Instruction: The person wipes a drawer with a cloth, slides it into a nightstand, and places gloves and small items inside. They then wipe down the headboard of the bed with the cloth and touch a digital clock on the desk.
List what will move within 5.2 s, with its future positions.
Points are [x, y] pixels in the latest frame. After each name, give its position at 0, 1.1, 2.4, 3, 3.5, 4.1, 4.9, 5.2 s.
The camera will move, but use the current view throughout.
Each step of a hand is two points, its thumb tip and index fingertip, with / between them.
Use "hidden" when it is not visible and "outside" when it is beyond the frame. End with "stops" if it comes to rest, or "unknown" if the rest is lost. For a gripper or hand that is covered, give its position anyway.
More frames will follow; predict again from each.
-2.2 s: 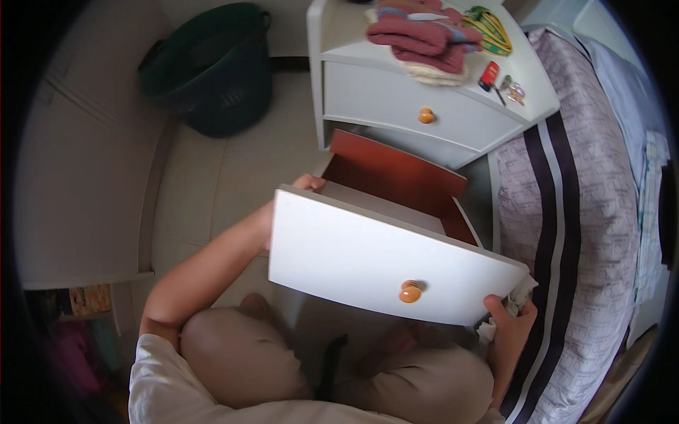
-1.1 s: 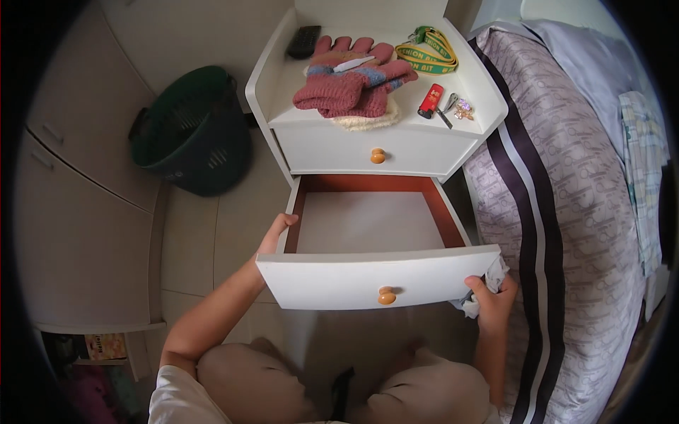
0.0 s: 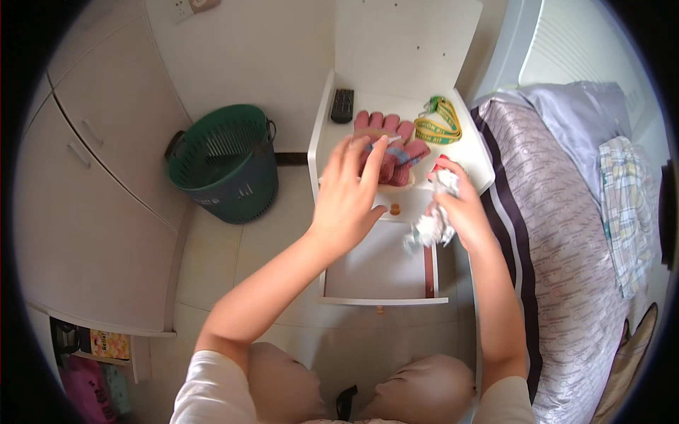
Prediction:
crumpled white wiping cloth: [435, 215] [404, 279] [412, 274] [335, 263] [298, 248] hidden hidden [338, 272]
pink striped knit gloves: [390, 148] [385, 209] [357, 238] stops
cream knit gloves: [397, 187] [384, 260] [394, 244] stops
red lighter: [438, 165] [438, 165] [438, 165] [438, 165] [409, 200] [353, 279] stops
left hand: [379, 202]/[384, 142] [356, 237]/[370, 212] [349, 274]/[360, 238] [337, 250]/[345, 250] [317, 228]/[315, 224] [329, 273]/[331, 268] [344, 273]/[345, 269] [349, 272]/[352, 268]
right hand: [434, 189]/[434, 166] [406, 234]/[403, 219] [402, 262]/[407, 251] [448, 196]/[455, 176] [429, 216]/[429, 207] [397, 236]/[397, 230] [449, 177]/[446, 162] [445, 193]/[448, 178]

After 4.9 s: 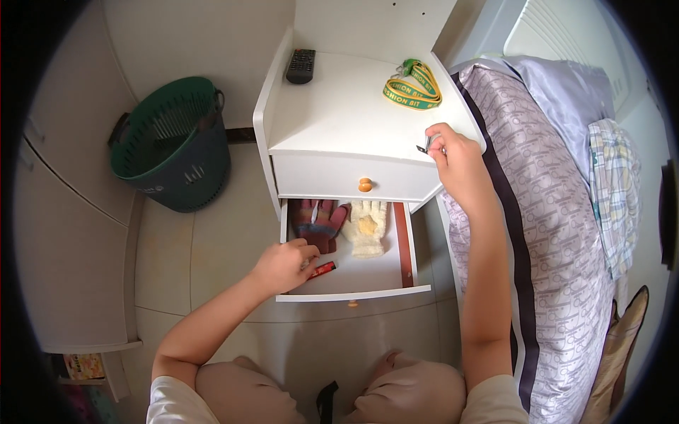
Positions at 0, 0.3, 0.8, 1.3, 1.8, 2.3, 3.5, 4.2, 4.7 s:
white drawer with wooden knob: [351, 258] [351, 258] [351, 258] [351, 258] [351, 258] [351, 258] [346, 217] [362, 181] hidden
crumpled white wiping cloth: hidden [306, 263] hidden hidden hidden hidden hidden [347, 226] [647, 126]
dark hair clip and jeweled trinket: [429, 149] [440, 159] [377, 257] [375, 279] [378, 272] [378, 272] hidden hidden hidden
small silver metal clip: [433, 137] [433, 137] [433, 137] [433, 137] [428, 149] [367, 273] hidden hidden hidden
left hand: [312, 263]/[313, 258] [319, 262]/[321, 257] [306, 259]/[311, 254] [311, 267]/[318, 263] [336, 274]/[339, 268] [319, 313]/[304, 288] [292, 229]/[299, 222] [334, 190]/[338, 176] [650, 119]/[622, 75]
right hand: [434, 148]/[430, 131] [429, 167]/[433, 149] [377, 266]/[372, 262] [387, 274]/[381, 273] [429, 154]/[424, 138] [369, 277]/[368, 271] [381, 212]/[391, 198] [334, 245]/[341, 188] [658, 159]/[626, 109]

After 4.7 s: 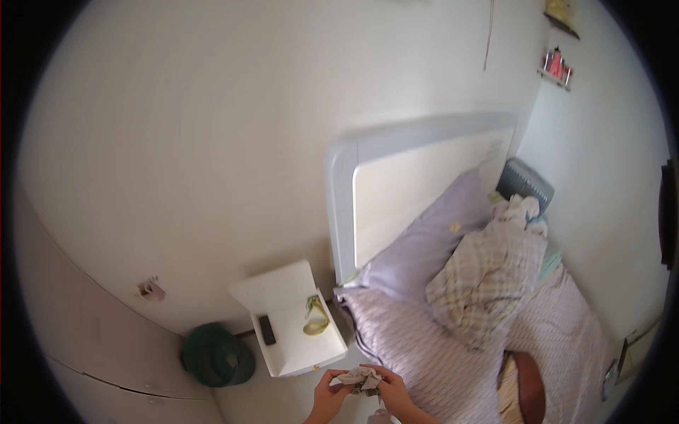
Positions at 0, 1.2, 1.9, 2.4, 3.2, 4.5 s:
crumpled white wiping cloth: [360, 381] [343, 150] [398, 126] [427, 123] [392, 135] [347, 138]
left hand: [352, 385]/[345, 374] [346, 183]/[328, 166] [339, 197]/[321, 180] [359, 168]/[345, 135] [373, 161]/[357, 135] [354, 176]/[332, 155]
right hand: [373, 383]/[362, 368] [334, 163]/[329, 158] [403, 131]/[401, 127] [431, 130]/[427, 124] [400, 143]/[400, 138] [350, 147]/[350, 140]

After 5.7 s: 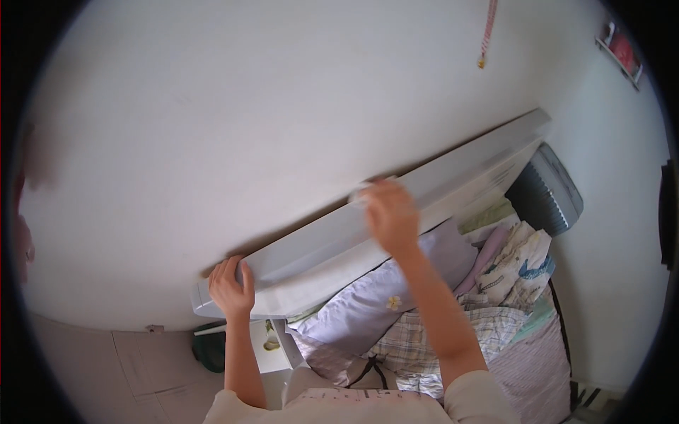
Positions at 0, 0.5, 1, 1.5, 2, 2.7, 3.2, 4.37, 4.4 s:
crumpled white wiping cloth: [362, 193] [363, 196] [409, 178] [383, 188] [420, 167] [414, 174] [467, 146] [506, 130] [507, 128]
left hand: [243, 262]/[241, 258] [253, 262]/[250, 257] [266, 262]/[264, 251] [267, 263]/[264, 247] [386, 224]/[380, 184] [425, 206]/[405, 173] [426, 215]/[421, 163] [390, 215]/[380, 184] [388, 216]/[378, 185]
right hand: [370, 206]/[370, 195] [373, 207]/[367, 197] [415, 193]/[409, 181] [389, 199]/[391, 192] [428, 181]/[426, 173] [422, 180]/[422, 175] [473, 155]/[473, 149] [513, 136]/[512, 132] [513, 137]/[511, 133]

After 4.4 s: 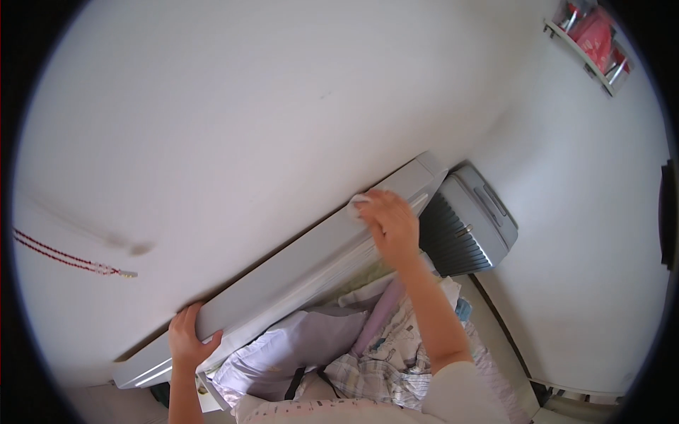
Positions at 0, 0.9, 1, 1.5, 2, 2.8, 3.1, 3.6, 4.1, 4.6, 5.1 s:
crumpled white wiping cloth: [359, 204] [424, 170] [384, 189] [243, 289] [132, 362] [128, 367] [122, 370] [125, 369] [138, 369] [149, 368] [153, 371]
left hand: [218, 331]/[201, 305] [228, 329]/[207, 301] [233, 331]/[210, 303] [221, 352]/[206, 336] [130, 388]/[122, 382] [130, 377]/[129, 365] [135, 374]/[128, 365] [146, 380]/[130, 368] [133, 376]/[133, 361] [131, 369]/[135, 355] [132, 373]/[134, 355]
right hand: [369, 214]/[365, 210] [416, 175]/[412, 172] [389, 195]/[387, 188] [244, 302]/[239, 294] [136, 373]/[132, 370] [136, 374]/[129, 370] [127, 374]/[122, 370] [128, 373]/[123, 367] [145, 377]/[137, 373] [149, 376]/[144, 373] [157, 378]/[149, 374]

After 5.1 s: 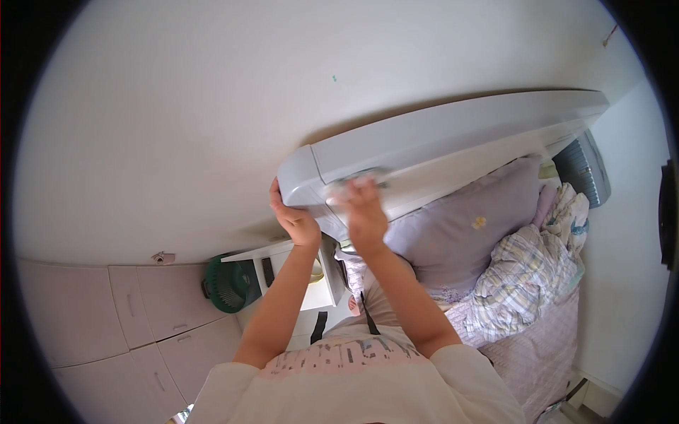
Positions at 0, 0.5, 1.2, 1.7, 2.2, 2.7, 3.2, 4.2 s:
crumpled white wiping cloth: [353, 184] [350, 182] [331, 213] [347, 201] [332, 175] hidden hidden hidden
left hand: [268, 200]/[280, 175] [266, 205]/[281, 176] [309, 237]/[303, 217] [321, 232]/[312, 212] [293, 297]/[280, 283] [270, 400]/[261, 397] outside outside
right hand: [349, 203]/[338, 192] [346, 195]/[341, 185] [333, 225]/[325, 221] [340, 218]/[336, 217] [324, 193]/[314, 194] [335, 167]/[331, 159] [269, 370]/[267, 361] [192, 402]/[182, 396]

